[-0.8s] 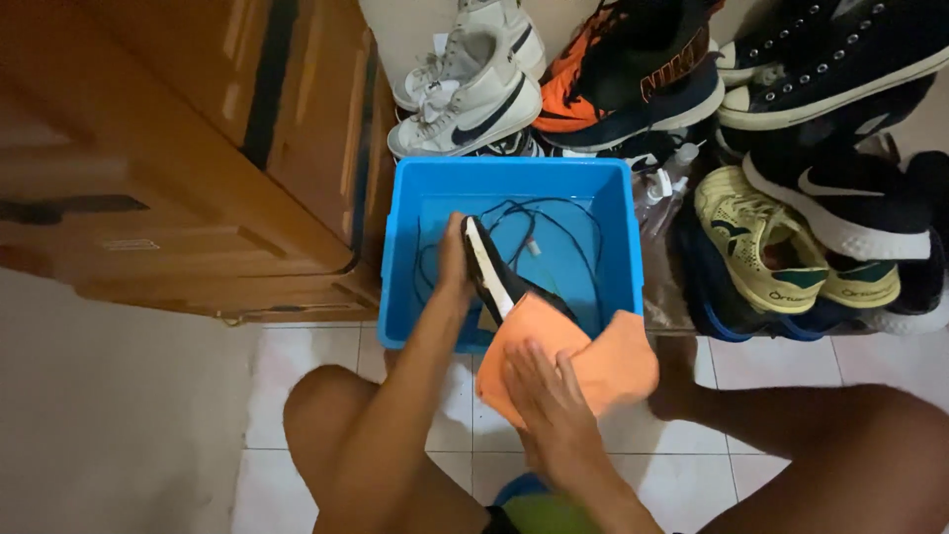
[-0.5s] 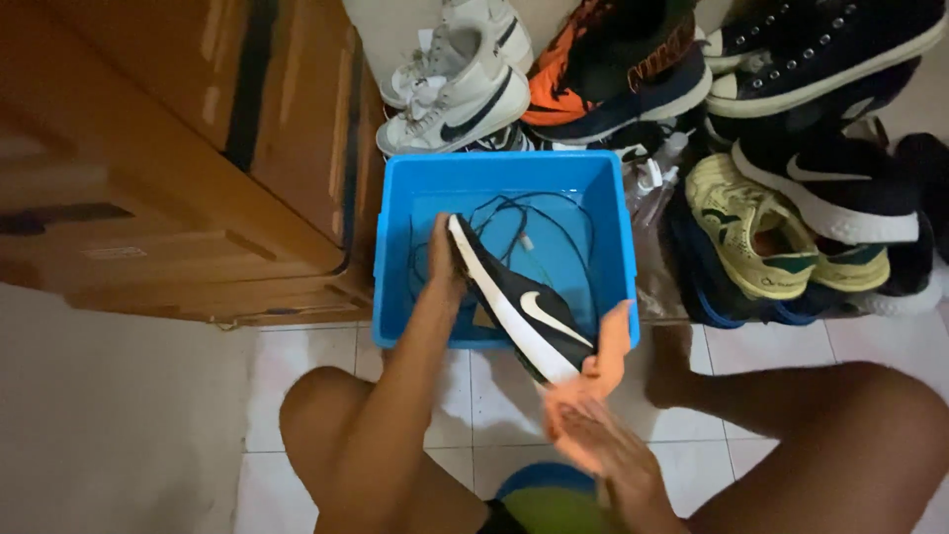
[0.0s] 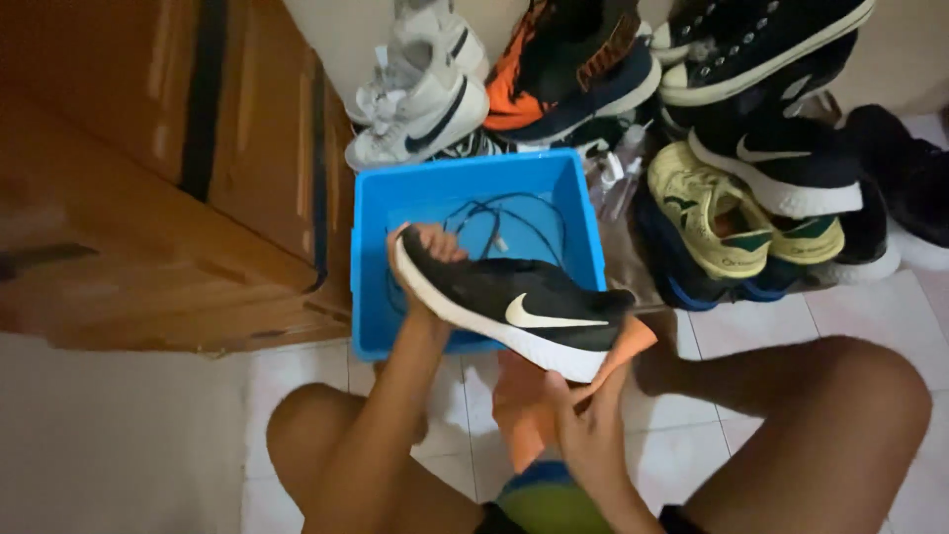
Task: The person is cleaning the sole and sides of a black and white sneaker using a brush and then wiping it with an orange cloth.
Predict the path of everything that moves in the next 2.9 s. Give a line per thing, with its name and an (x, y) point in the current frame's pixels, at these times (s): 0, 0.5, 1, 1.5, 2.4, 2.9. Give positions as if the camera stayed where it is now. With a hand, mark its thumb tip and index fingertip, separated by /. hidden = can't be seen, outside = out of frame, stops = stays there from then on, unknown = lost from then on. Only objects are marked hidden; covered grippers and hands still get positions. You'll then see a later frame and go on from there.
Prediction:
black and white sneaker: (512, 307) (477, 296) (472, 248) (542, 204) (577, 202) (468, 268)
orange cloth: (543, 395) (575, 389) (601, 323) (597, 255) stops
left hand: (407, 227)/(427, 250) (356, 218)/(382, 233) (339, 199)/(370, 196) (290, 200)/(401, 161) (436, 201)/(446, 207) (378, 166)/(425, 172)
right hand: (560, 375)/(605, 324) (603, 374)/(602, 377) (612, 285)/(669, 209) (567, 305)/(620, 240) (606, 290)/(622, 254) (484, 353)/(532, 306)

